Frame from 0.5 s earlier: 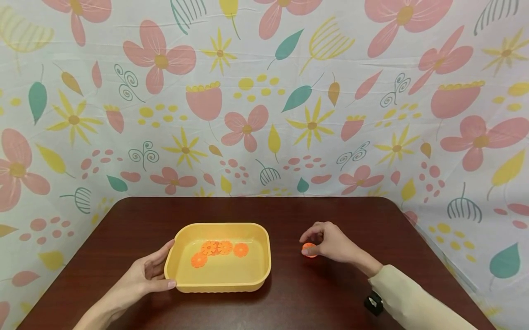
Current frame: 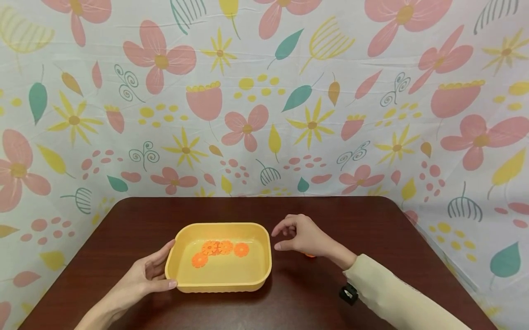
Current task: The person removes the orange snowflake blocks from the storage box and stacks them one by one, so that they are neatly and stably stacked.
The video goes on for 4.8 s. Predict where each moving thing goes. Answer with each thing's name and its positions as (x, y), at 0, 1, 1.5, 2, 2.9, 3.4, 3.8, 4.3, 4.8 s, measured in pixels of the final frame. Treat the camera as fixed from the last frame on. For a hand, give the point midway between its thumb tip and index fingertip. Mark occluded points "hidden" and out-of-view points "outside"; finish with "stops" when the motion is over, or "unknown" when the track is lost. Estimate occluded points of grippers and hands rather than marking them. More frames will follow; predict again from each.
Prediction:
orange snowflake block: (226, 247) (226, 247) (226, 247) (226, 247) (222, 255) (220, 262) stops
right hand: (282, 243) (240, 251) (234, 253) (233, 250) (231, 257) (229, 263) stops

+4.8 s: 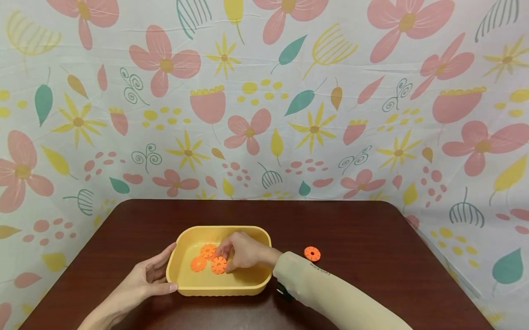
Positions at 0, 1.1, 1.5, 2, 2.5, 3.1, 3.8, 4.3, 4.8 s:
orange snowflake block: (219, 265) (218, 258) (228, 253) (244, 248) (259, 247) (276, 247) (302, 246) (315, 249) (314, 251)
right hand: (230, 265) (230, 259) (238, 253) (255, 249) (269, 247) (287, 249) (314, 250) (327, 249) (326, 251)

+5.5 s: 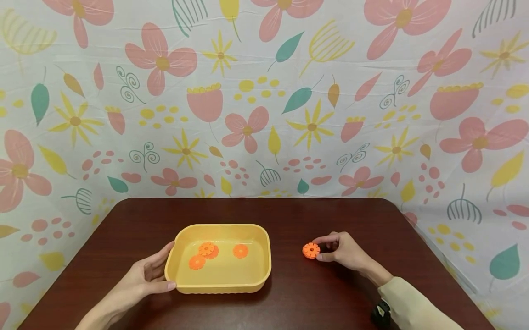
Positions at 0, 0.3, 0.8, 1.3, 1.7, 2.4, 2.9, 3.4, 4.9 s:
right hand: (323, 250) (323, 250) (323, 251) (322, 250) (324, 247) (310, 239) (288, 239) (270, 240) (246, 252)

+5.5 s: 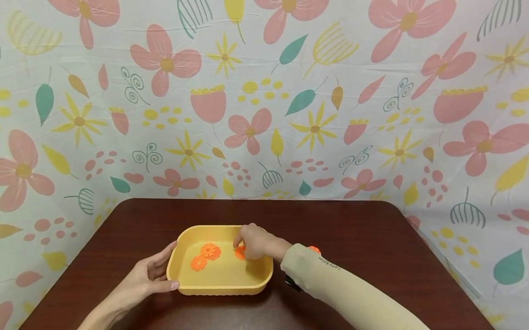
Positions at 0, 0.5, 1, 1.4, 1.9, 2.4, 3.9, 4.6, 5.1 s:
orange snowflake block: (241, 252) (233, 260) (231, 261) (228, 262) (227, 265) (227, 265) (230, 255) (251, 245) (270, 244)
right hand: (250, 252) (239, 263) (239, 263) (239, 263) (239, 267) (238, 265) (241, 255) (262, 246) (280, 245)

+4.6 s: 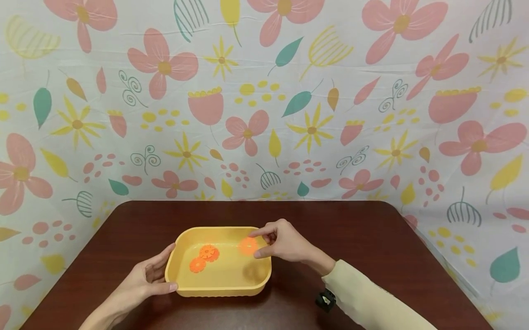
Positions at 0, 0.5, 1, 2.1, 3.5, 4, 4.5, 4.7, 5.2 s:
orange snowflake block: (249, 246) (268, 244) (288, 242) (313, 250) (310, 253) stops
right hand: (260, 246) (278, 245) (299, 244) (323, 250) (323, 253) (323, 251) (307, 248) (296, 247) (266, 244)

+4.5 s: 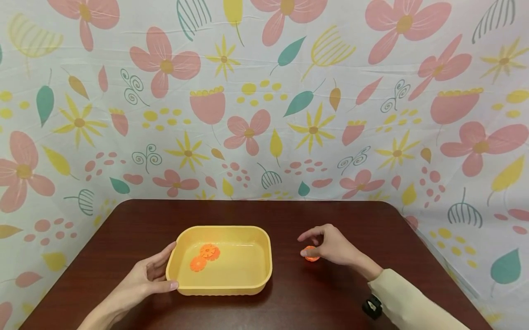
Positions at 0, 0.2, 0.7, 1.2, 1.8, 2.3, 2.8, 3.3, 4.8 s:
orange snowflake block: (207, 250) (207, 250) (207, 250) (207, 250) (207, 250) (207, 250) (207, 250) (205, 253) (212, 265)
orange snowflake block: (214, 253) (214, 253) (214, 253) (214, 253) (214, 253) (214, 253) (214, 253) (209, 259) (205, 262)
right hand: (308, 248) (297, 247) (267, 244) (243, 251) (230, 256) (225, 256) (224, 256) (223, 259) (223, 265)

